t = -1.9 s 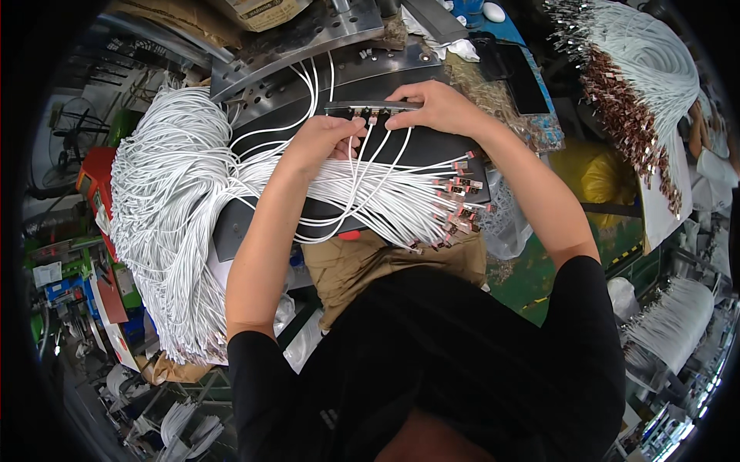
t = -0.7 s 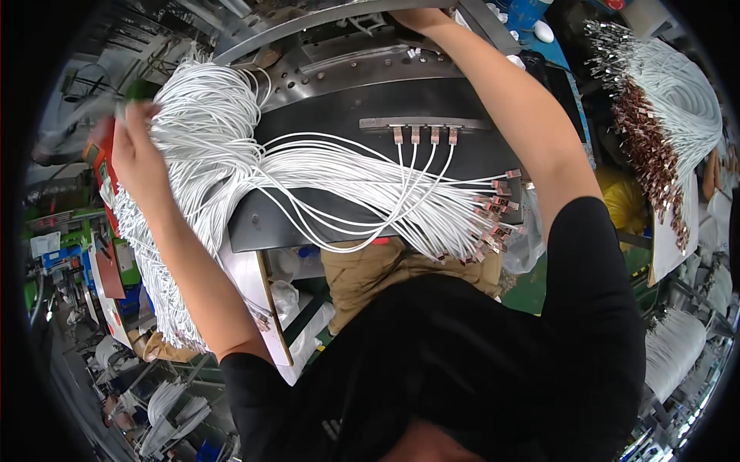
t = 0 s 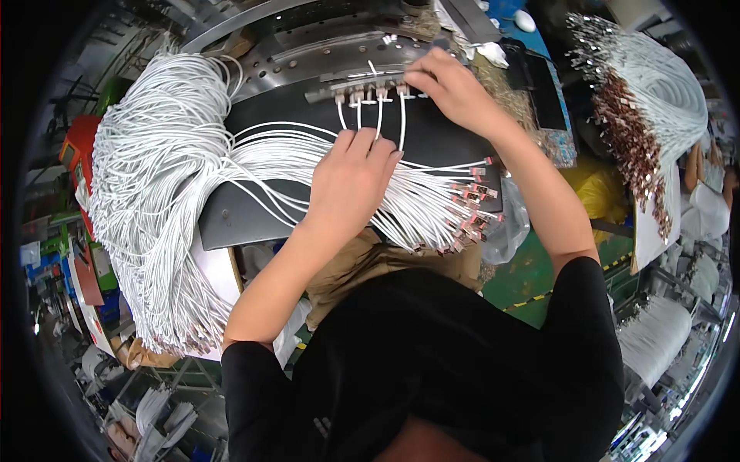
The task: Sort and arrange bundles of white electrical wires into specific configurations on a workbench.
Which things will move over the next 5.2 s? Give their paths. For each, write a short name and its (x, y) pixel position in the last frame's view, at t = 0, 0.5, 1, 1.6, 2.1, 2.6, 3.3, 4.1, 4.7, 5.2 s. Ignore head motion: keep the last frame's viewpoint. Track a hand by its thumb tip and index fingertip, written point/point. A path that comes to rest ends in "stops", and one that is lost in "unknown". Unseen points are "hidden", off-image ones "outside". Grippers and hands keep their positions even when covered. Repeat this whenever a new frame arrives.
set of four white cables: (370, 125) (340, 82) (334, 76) (324, 66) stops
left hand: (393, 163)/(387, 153) (366, 25)/(356, 32) (314, 30)/(307, 7) (298, 47)/(293, 33) (276, 245)/(287, 247) (281, 244)/(289, 244) (340, 250)/(348, 261) (387, 254)/(390, 256) (322, 109)/(320, 105) (294, 32)/(288, 15)
right hand: (413, 78)/(405, 68) outside (328, 31)/(332, 3) (349, 33)/(353, 19) (466, 248)/(466, 235) (471, 251)/(471, 231) (578, 81)/(582, 62) unknown

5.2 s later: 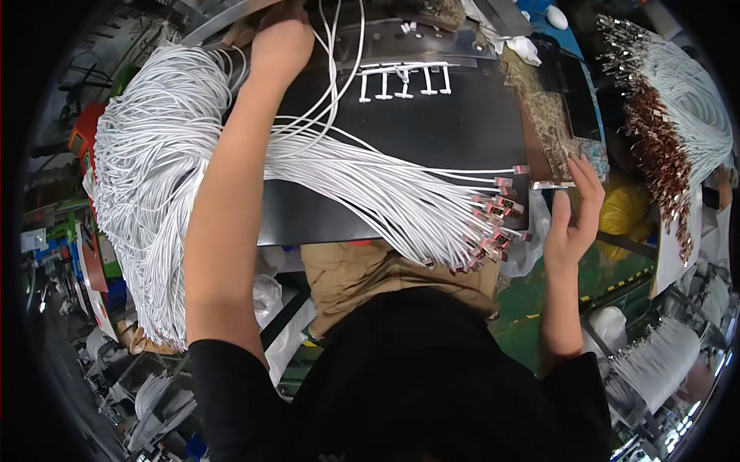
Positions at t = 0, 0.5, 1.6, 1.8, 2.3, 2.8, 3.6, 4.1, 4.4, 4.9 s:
bundle of white cables with copper plugs: (387, 199) (387, 199) (387, 199) (387, 199) (387, 199) (387, 199) (409, 182) (369, 138) (368, 154) (360, 148)
white plastic runner: (405, 79) (405, 79) (405, 79) (405, 79) (405, 79) (405, 79) (381, 86) hidden hidden hidden
left hand: (303, 19)/(297, 1) (304, 20)/(299, 16) (372, 195)/(375, 188) (335, 281)/(347, 288) (275, 248)/(282, 244) (279, 252)/(282, 248) (394, 181)/(387, 116) (271, 82)/(262, 91) (336, 150)/(322, 123) (273, 108)/(271, 110)
right hand: (559, 189)/(571, 163) (574, 161)/(579, 134) unknown

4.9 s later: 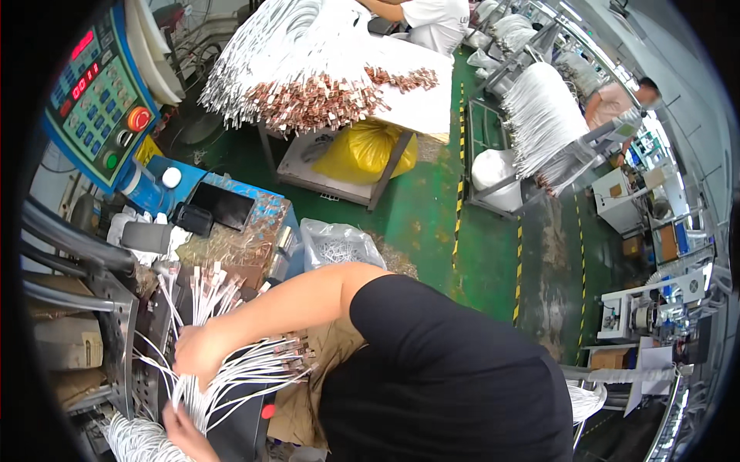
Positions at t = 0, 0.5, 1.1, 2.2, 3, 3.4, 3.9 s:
bundle of white cables with copper plugs: (225, 370) (226, 374) (260, 359) stops
set of four white cables: hidden hidden (227, 452) (184, 400) (187, 389) stops
left hand: (177, 407)/(178, 408) (174, 405)/(180, 409) (255, 395)/(265, 382) (188, 339)/(196, 335) (193, 331)/(204, 329) (192, 336)/(200, 337) (201, 331)/(207, 336)
right hand: (196, 363)/(194, 357) (198, 345)/(199, 340) (220, 355)/(213, 355) (188, 316)/(178, 313) (183, 302)/(184, 306) (188, 308)/(183, 303) (194, 317)/(188, 309)

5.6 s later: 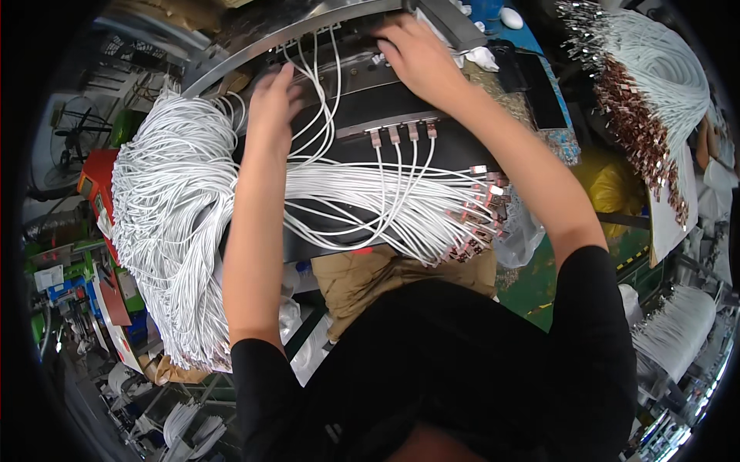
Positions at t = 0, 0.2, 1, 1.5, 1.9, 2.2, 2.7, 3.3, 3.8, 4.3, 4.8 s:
bundle of white cables with copper plugs: (387, 202) (387, 202) (387, 202) (387, 202) (387, 202) (387, 202) (387, 202) (387, 202) (387, 202) (387, 202) (410, 189)
metal connector holder bar: hidden hidden (353, 83) (372, 78) (387, 75) stops
metal connector holder bar: (387, 122) (387, 122) (387, 122) (329, 45) hidden hidden hidden hidden hidden hidden hidden
white plastic runner: hidden hidden (383, 109) (383, 109) (383, 109) (383, 109) (383, 109) (383, 109) (383, 109) (383, 109) (411, 120)
set of four white cables: (320, 87) (338, 74) hidden hidden hidden hidden hidden hidden hidden hidden hidden
set of four white cables: (402, 176) (402, 176) (402, 176) (326, 112) (323, 111) (333, 104) (334, 91) (322, 98) stops
left hand: (297, 62)/(304, 68) (330, 62)/(341, 73) (362, 208)/(357, 196) (376, 148)/(363, 154) (325, 52)/(322, 49) (305, 56)/(297, 44) (305, 57)/(296, 36) (290, 260)/(303, 264) (306, 251)/(323, 252) (344, 254)/(352, 255) (401, 200)/(393, 146)
right hand: (374, 47)/(372, 31) (350, 2)/outside (416, 84)/(407, 67) (368, 34)/(370, 24) outside (322, 41)/(322, 23) (333, 48)/(340, 32) (490, 255)/(495, 236) (507, 210)/(504, 199) (504, 225)/(502, 216) (418, 125)/(412, 120)

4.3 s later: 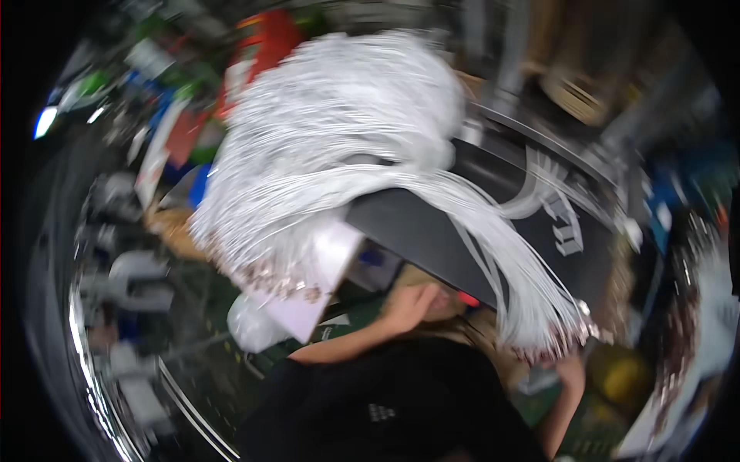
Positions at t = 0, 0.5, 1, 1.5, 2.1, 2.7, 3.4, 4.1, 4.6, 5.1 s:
bundle of white cables with copper plugs: (503, 248) (518, 279) (493, 240) (506, 261) (511, 258) (518, 266) (530, 292) (532, 302) stops
white plastic runner: (563, 222) (571, 244) hidden hidden hidden hidden hidden hidden hidden hidden
set of four white cables: hidden hidden hidden hidden hidden hidden hidden (526, 284) (526, 280) (527, 244)
left hand: (440, 289)/(441, 294) (523, 290)/(550, 251) (468, 171)/(462, 161) (536, 229)/(532, 211) (497, 202)/(491, 202) (513, 220)/(506, 216) (543, 265)/(518, 263) (536, 290)/(531, 300) (554, 267)/(554, 277) (558, 211)/(559, 216)
right hand: (549, 354)/(551, 346) (574, 251)/(570, 243) (550, 377)/(552, 377) (554, 254)/(587, 215) (582, 249)/(600, 229) (581, 238)/(589, 217) (582, 272)/(591, 248) (590, 250)/(587, 237) (572, 248)/(560, 231) (568, 260)/(569, 254)

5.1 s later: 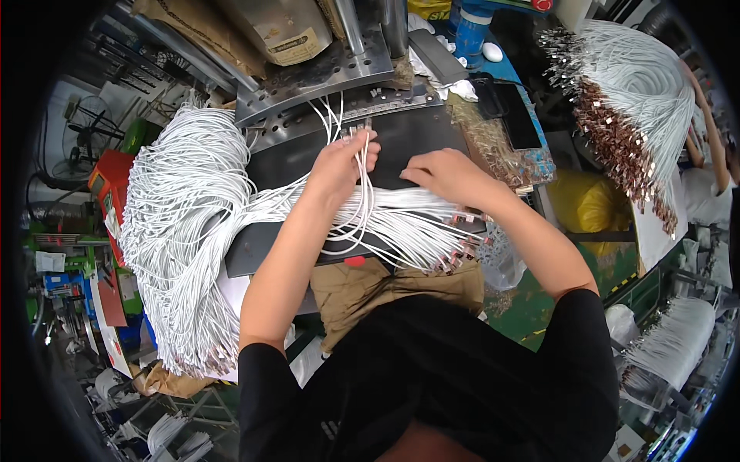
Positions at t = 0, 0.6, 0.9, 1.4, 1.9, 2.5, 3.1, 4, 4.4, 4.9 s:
metal connector holder bar: (395, 103) (387, 119) (386, 127) (386, 132) (398, 129) (397, 134) (380, 151) (380, 151) (379, 148) hidden
white plastic runner: hidden hidden hidden hidden hidden hidden hidden (361, 126) (376, 127) (376, 127)
set of four white cables: (363, 179) (378, 185) (387, 187) (390, 187) (386, 187) (382, 189) (381, 195) (381, 195) (381, 195) (312, 115)
left hand: (364, 133)/(375, 135) (386, 147)/(391, 152) (400, 153)/(404, 158) (397, 151)/(400, 159) (389, 152)/(393, 159) (374, 154)/(377, 168) (310, 104)/(317, 113) (245, 189)/(243, 196) (276, 154)/(271, 155) (352, 121)/(337, 133)
right hand: (412, 160)/(413, 154) (406, 137)/(395, 123) (405, 134)/(399, 129) (400, 147)/(398, 134) (403, 146)/(404, 135) (406, 150)/(407, 137) (366, 87)/(370, 80) (386, 107)/(386, 91) (425, 150)/(417, 135) (333, 42)/(344, 37)

